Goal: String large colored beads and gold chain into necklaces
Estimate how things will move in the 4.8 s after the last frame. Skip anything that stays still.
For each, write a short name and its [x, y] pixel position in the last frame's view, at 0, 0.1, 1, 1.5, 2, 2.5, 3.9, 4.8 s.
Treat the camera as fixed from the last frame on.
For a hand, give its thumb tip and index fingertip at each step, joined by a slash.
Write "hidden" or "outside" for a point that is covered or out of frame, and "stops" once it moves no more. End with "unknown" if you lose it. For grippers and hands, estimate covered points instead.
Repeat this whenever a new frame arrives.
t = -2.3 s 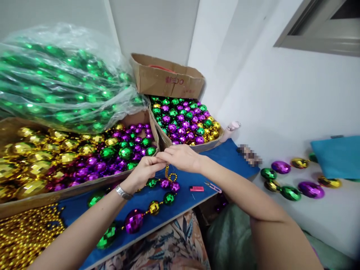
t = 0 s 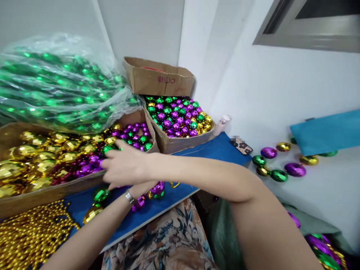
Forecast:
large-bead necklace with gold chain: [132, 197] [133, 194] [129, 193] [133, 196] [135, 195] [135, 197] [134, 192] [127, 186]
thin white string: hidden hidden [143, 175] [141, 184] [157, 169] [143, 177] [161, 167] [138, 140]
left hand: [167, 171]/[167, 167] [164, 168]/[163, 171] [156, 172]/[161, 171] [154, 174]/[162, 171] [156, 171]/[157, 172] [157, 173]/[161, 172] [143, 167]/[145, 173] [119, 124]/[124, 137]

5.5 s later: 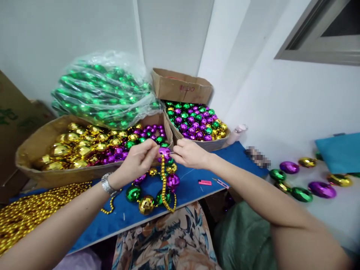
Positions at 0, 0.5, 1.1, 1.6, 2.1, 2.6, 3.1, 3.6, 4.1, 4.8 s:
large-bead necklace with gold chain: [156, 180] [163, 183] [166, 181] [163, 182] [162, 172] [167, 167] [161, 171] [159, 190] [161, 196] [160, 195]
thin white string: [169, 153] [173, 160] hidden hidden hidden hidden [157, 129] [172, 157] [174, 171] [171, 168]
left hand: [158, 151]/[159, 158] [170, 152]/[168, 161] [161, 148]/[160, 155] [172, 158]/[168, 165] [173, 132]/[168, 137] [155, 126]/[155, 126] [153, 124]/[152, 125] [170, 151]/[167, 156] [176, 175]/[174, 179] [166, 176]/[168, 172]
right hand: [169, 158]/[177, 157] [171, 162]/[181, 159] [176, 164]/[177, 154] [176, 159]/[176, 159] [174, 133]/[173, 135] [165, 139]/[162, 129] [177, 160]/[175, 157] [173, 184]/[175, 179] [176, 169]/[174, 171] [172, 166]/[172, 170]

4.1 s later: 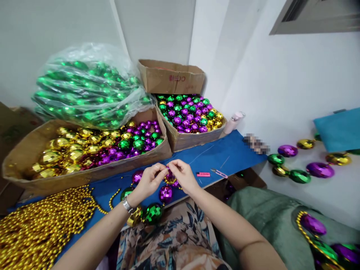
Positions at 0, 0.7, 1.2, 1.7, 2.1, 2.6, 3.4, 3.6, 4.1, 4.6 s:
thin white string: [167, 167] [163, 164] hidden hidden hidden [164, 160] [165, 161] [162, 162] [154, 165] hidden
left hand: [169, 171]/[168, 175] [159, 172]/[161, 169] [157, 173]/[158, 174] [156, 170]/[160, 173] [158, 171]/[161, 173] [140, 166]/[141, 175] [142, 164]/[155, 162] [157, 168]/[163, 166] [152, 166]/[156, 170] [154, 166]/[157, 171]
right hand: [169, 164]/[167, 166] [164, 162]/[165, 166] [160, 163]/[162, 167] [163, 163]/[165, 168] [162, 162]/[164, 166] [180, 147]/[179, 154] [175, 161]/[174, 165] [162, 162]/[163, 164] [159, 167]/[157, 166] [153, 175]/[150, 174]

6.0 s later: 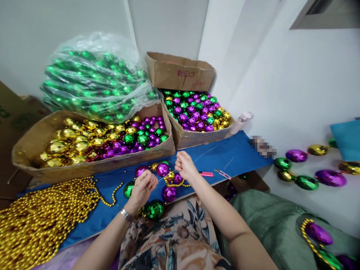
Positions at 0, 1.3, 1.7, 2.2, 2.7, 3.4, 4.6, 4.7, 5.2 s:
pink thread snips: [223, 174] [223, 174] [221, 170] [194, 161] [177, 168] [217, 165] stops
pink lighter: [206, 174] [206, 174] [206, 174] [206, 174] [206, 174] [206, 174] [178, 163] [178, 163] [195, 168]
thin white string: [166, 175] [182, 158] [182, 161] [181, 161] [180, 161] [179, 161] hidden hidden [181, 159]
left hand: [152, 173]/[150, 183] [174, 176]/[181, 172] [172, 173]/[175, 166] [173, 172]/[176, 161] [173, 174]/[177, 162] [171, 172]/[170, 154] [174, 178]/[176, 159] unknown
right hand: [177, 150]/[181, 156] [192, 135]/[189, 143] [217, 168]/[219, 166] [195, 161]/[192, 161] [179, 167]/[176, 170] [206, 176]/[205, 170] [174, 167]/[178, 170] [174, 167]/[178, 170] [192, 169]/[192, 170]

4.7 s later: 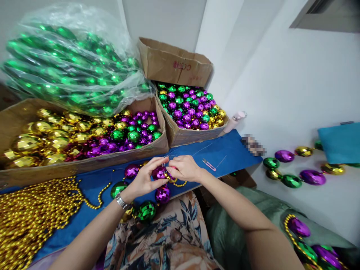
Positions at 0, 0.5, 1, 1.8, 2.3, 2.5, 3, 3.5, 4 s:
large-bead necklace with gold chain: [148, 191] [150, 190] [159, 170] [182, 177] outside outside hidden outside outside
pink lighter: [170, 164] [188, 168] [196, 177] stops
green woven sack: [278, 229] [278, 229] [278, 229] [278, 229] [278, 229] [278, 229] outside outside outside
thin white string: hidden [175, 161] [205, 167] [190, 170] [216, 177] [222, 179] [235, 183] [255, 187] [263, 190]
right hand: [167, 168]/[171, 171] [185, 168]/[185, 169] [166, 173]/[169, 152] unknown

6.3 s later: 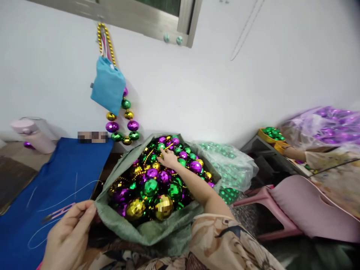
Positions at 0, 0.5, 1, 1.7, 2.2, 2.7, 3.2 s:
green woven sack: [156, 201] [164, 198] [183, 194] [174, 199] [171, 198] [174, 191] [174, 191]
thin white string: [65, 206] [54, 218] [45, 228] [58, 225] [71, 218] outside hidden
left hand: [99, 204]/[97, 205] [107, 204]/[107, 202] [138, 198]/[139, 201] [128, 207]/[129, 207] [132, 218]/[129, 213] unknown
right hand: [159, 154]/[163, 145] [203, 148]/[204, 146] unknown

